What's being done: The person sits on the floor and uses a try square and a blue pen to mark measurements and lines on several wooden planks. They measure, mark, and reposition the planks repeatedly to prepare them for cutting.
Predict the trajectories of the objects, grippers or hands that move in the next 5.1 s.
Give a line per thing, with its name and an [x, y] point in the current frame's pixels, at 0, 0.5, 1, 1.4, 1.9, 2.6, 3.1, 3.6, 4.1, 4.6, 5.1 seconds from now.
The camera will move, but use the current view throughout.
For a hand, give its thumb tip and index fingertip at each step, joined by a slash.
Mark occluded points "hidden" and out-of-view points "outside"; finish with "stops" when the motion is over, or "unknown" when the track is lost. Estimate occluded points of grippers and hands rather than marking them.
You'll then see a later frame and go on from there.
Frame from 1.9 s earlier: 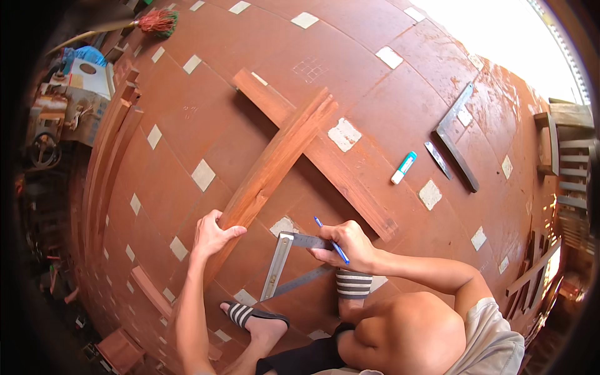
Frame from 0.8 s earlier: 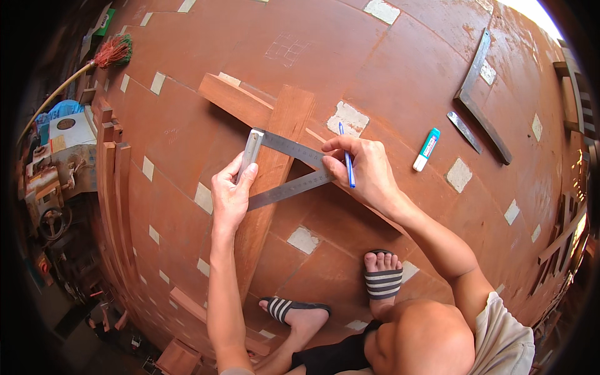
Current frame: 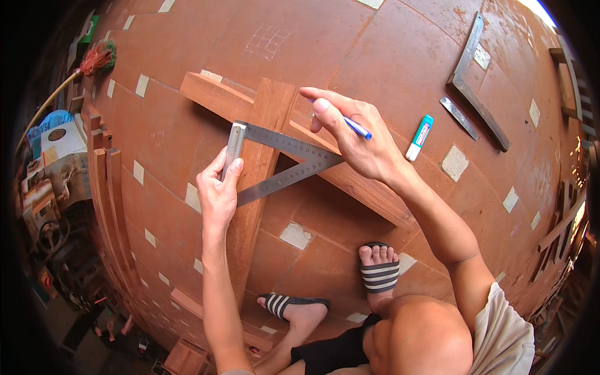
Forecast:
long reddish wooden plank marked T2: [248, 208] [248, 208] [248, 208] [248, 208] [248, 208] [248, 208] [248, 208] [246, 207] [252, 260] [219, 241] [250, 236]
triangular metal try square: [272, 159] [273, 157] [269, 154] [274, 136] [273, 136] [271, 137] [275, 136] [254, 193] [238, 293] [204, 283] [229, 197]
blue ballpoint pen: [345, 121] [272, 103] [340, 89] [357, 78] [343, 70] [270, 78] [301, 79] [263, 64] [300, 37] [320, 65] [347, 81]
left hand: [240, 157]/[235, 140] [241, 158]/[237, 143] [240, 149]/[236, 135] [245, 131]/[238, 116] [245, 133]/[237, 117] [244, 133]/[238, 117] [246, 131]/[241, 115] [221, 198]/[225, 190] [239, 297]/[247, 296] [195, 297]/[203, 290] [258, 227]/[237, 208]
right hand: [311, 109]/[304, 101] [257, 113]/[263, 108] [322, 102]/[325, 101] [336, 84]/[339, 88] [323, 79]/[325, 81] [260, 88]/[265, 82] [297, 88]/[295, 88] [244, 78]/[278, 76] [285, 53]/[295, 61] [300, 63]/[293, 66] [331, 66]/[317, 71]

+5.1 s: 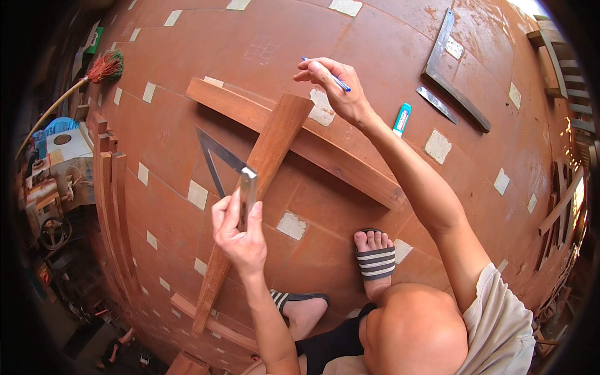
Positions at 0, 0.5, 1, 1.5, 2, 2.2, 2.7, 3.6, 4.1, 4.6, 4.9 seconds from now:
long reddish wooden plank marked T2: [246, 189] [246, 189] [246, 189] [246, 189] [246, 189] [246, 189] [240, 206] [257, 206] stops
triangular metal try square: [230, 178] [256, 145] [259, 145] [257, 141] [257, 142] [281, 167] [293, 207] [280, 169] [285, 164] stops
blue ballpoint pen: [328, 75] [380, 87] [383, 91] [290, 104] [306, 122] [299, 133] [336, 185] [316, 193] [324, 190] [325, 189] [356, 155]
left hand: [255, 206]/[237, 189] [285, 174]/[274, 154] [287, 174]/[276, 154] [287, 174]/[276, 155] [286, 173]/[276, 154] [299, 197]/[303, 180] [256, 219]/[221, 187] [268, 149]/[266, 130] [274, 139]/[272, 121] stops
right hand: [313, 62]/[303, 70] [362, 69]/[347, 72] [358, 78]/[345, 79] [272, 111]/[276, 111] [298, 129]/[305, 127] [294, 144]/[283, 123] [313, 190]/[325, 188] [304, 194]/[305, 180] [310, 188]/[311, 175] [314, 187]/[313, 173] [336, 147]/[333, 139]

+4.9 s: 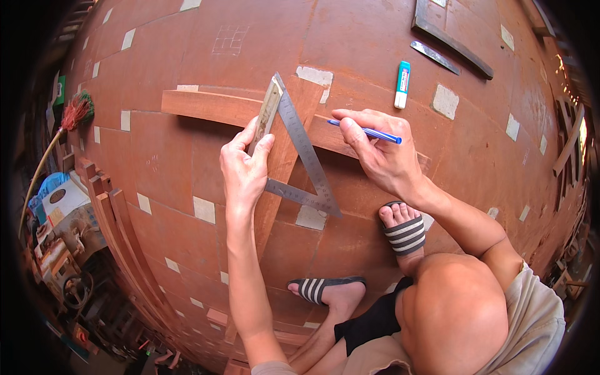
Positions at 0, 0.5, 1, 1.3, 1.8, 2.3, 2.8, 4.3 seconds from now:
long reddish wooden plank marked T2: [268, 206] [268, 206] [268, 206] [268, 206] [268, 206] [268, 206] [245, 238] [216, 246]
triangular metal try square: [288, 159] [289, 159] [290, 159] [288, 157] [292, 157] [185, 271] outside [225, 298]
blue ballpoint pen: [366, 131] [329, 97] [336, 122] [338, 96] [333, 100] [290, 144] [238, 183] [247, 292]
left hand: [270, 133]/[261, 114] [272, 134]/[261, 115] [270, 133]/[260, 115] [270, 132]/[259, 112] [270, 132]/[261, 112] [154, 269]/[155, 264] outside [213, 299]/[205, 290]
right hand: [342, 128]/[336, 120] [309, 96]/[305, 87] [318, 122]/[315, 117] [315, 100]/[312, 97] [315, 102]/[314, 98] [288, 174]/[261, 149] [263, 190]/[237, 190] [236, 295]/[243, 294]

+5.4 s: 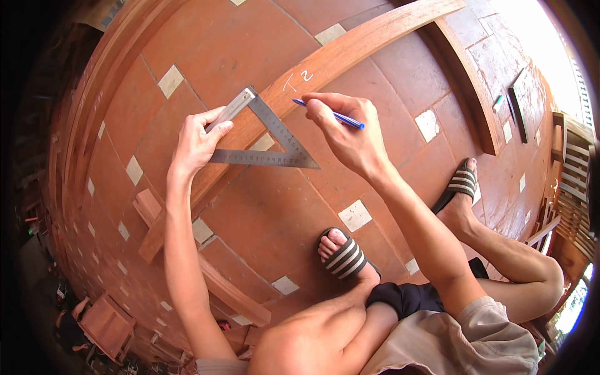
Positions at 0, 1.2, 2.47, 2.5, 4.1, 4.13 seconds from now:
triangular metal try square: [258, 139] [266, 128] [276, 124] [276, 124] [247, 139] [249, 138]
blue ballpoint pen: [330, 113] [360, 121] [358, 106] [355, 103] [283, 184] [285, 184]
left hand: [230, 124]/[232, 110] [238, 114]/[241, 100] [248, 107]/[248, 93] [248, 107]/[248, 93] [240, 113]/[239, 97] [242, 111]/[242, 95]
right hand: [310, 100]/[305, 104] [343, 116]/[341, 117] [339, 101]/[338, 106] [335, 97]/[334, 102] [266, 176]/[267, 177] [267, 174]/[268, 177]

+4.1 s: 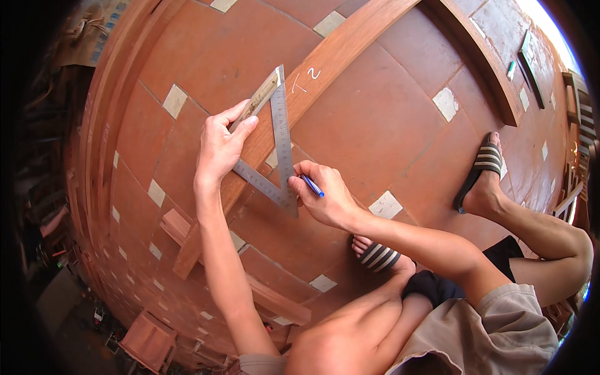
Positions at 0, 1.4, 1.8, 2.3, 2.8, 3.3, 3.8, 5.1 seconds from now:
long reddish wooden plank marked T2: [312, 75] [312, 75] [312, 75] [312, 75] [312, 75] [312, 75] [312, 75] [296, 79]
triangular metal try square: [266, 143] [278, 137] [236, 139] [251, 141] [261, 136] [257, 138] [259, 136] [354, 167]
blue ballpoint pen: [310, 184] [330, 119] [359, 145] [401, 112] [416, 90] [332, 70] [330, 68] [506, 66]
left hand: [254, 118]/[250, 100] [262, 113]/[256, 97] [210, 114]/[216, 106] [282, 163]/[274, 136] [296, 152]/[290, 124] [295, 152]/[290, 126] [294, 151]/[289, 127] [311, 73]/[296, 42]
right hand: [291, 177]/[293, 178] [306, 112]/[304, 108] [339, 143]/[338, 140] [379, 106]/[378, 106] [391, 83]/[388, 86] [303, 85]/[310, 84] [324, 84]/[329, 85] [508, 72]/[496, 65]

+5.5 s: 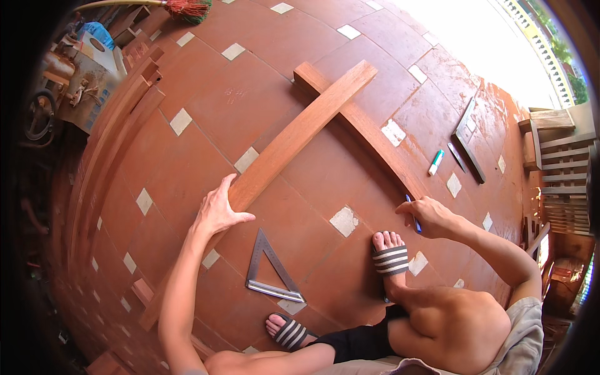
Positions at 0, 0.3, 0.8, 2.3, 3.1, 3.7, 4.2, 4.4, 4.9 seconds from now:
long reddish wooden plank marked T2: [249, 185] [237, 186] hidden [279, 213] [277, 221] [307, 209] stops
triangular metal try square: [269, 272] [269, 272] [269, 272] [269, 272] [283, 278] [381, 208] [346, 156] [347, 155] [349, 148]
blue ballpoint pen: [412, 214] [387, 193] [331, 175] [402, 113] [384, 122] [396, 147] [428, 143] [411, 149] [400, 154]
left hand: [251, 215]/[234, 175] [235, 216]/[226, 176] unknown
right hand: [410, 220]/[400, 212] [387, 202]/[376, 200] [316, 186]/[308, 175] [391, 102]/[389, 115] [369, 112]/[371, 119] [382, 132]/[383, 136] [417, 124]/[401, 129] [397, 146]/[393, 140] [382, 152]/[380, 151]

